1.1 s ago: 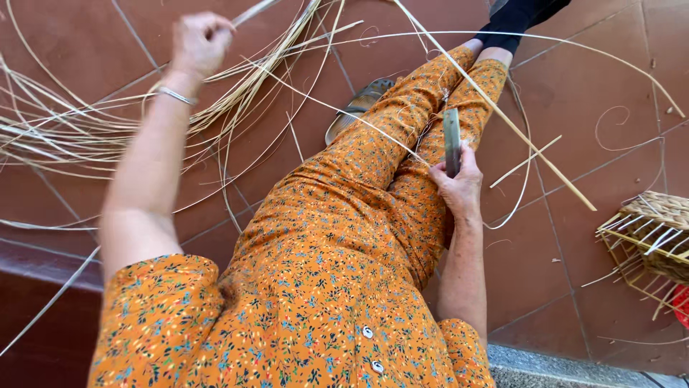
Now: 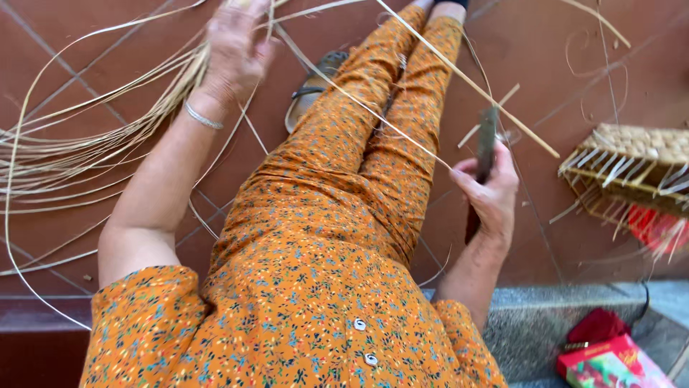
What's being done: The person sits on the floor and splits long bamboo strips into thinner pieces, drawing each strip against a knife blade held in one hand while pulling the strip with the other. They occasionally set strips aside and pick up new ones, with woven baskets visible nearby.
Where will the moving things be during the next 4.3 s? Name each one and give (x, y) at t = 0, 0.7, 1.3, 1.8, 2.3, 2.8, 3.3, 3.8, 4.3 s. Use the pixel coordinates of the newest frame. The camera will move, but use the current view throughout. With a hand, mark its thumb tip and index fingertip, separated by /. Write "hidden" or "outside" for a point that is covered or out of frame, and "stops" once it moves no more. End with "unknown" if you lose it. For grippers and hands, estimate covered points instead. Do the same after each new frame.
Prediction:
wooden-handled knife: (483, 167) (405, 210) (405, 188) (385, 187) (420, 187) (393, 172) (381, 175) (383, 148) (357, 155)
long bamboo strip: (404, 135) (391, 143) (373, 160) (411, 171) (392, 173) (412, 164) (381, 144) (359, 145) (354, 147)
thin curved bamboo strip: (43, 70) (213, 100) stops
left hand: (307, 48)/(308, 4) (314, 118)/(315, 115) (231, 142)/(237, 122) (351, 179)/(352, 173) (267, 177)/(270, 171) (343, 179)/(351, 158) (322, 168)/(323, 175) (284, 178)/(281, 189) (330, 168)/(326, 170)
right hand: (453, 171)/(480, 137) (420, 201)/(401, 173) (413, 180)/(405, 166) (388, 184)/(386, 172) (426, 183)/(427, 175) (397, 175)/(400, 166) (389, 171)/(385, 141) (386, 134)/(388, 126) (357, 146)/(361, 142)

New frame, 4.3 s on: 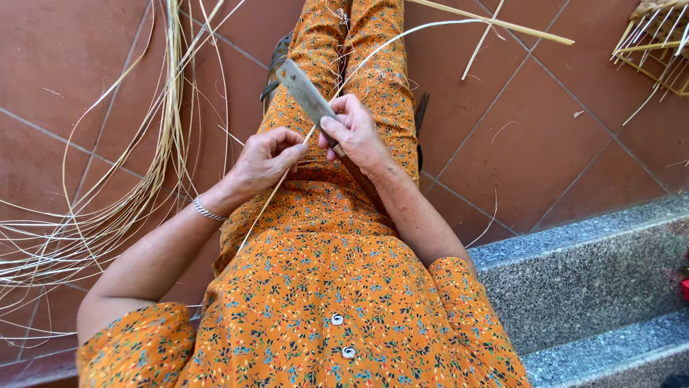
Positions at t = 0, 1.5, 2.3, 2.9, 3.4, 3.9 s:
wooden-handled knife: (326, 124) (406, 119) (390, 130) (376, 132) (416, 120) (370, 134)
long bamboo strip: (321, 116) (376, 128) (371, 118) (350, 138) (350, 135) (340, 139)
left hand: (304, 147)/(305, 151) (276, 201)/(275, 208) (330, 149)/(332, 142) (321, 159)/(319, 153) (283, 169)/(285, 162) (318, 154)/(318, 150)
right hand: (321, 115)/(326, 109) (407, 110)/(412, 105) (391, 121)/(393, 110) (379, 128)/(383, 123) (418, 109)/(423, 103) (374, 129)/(379, 120)

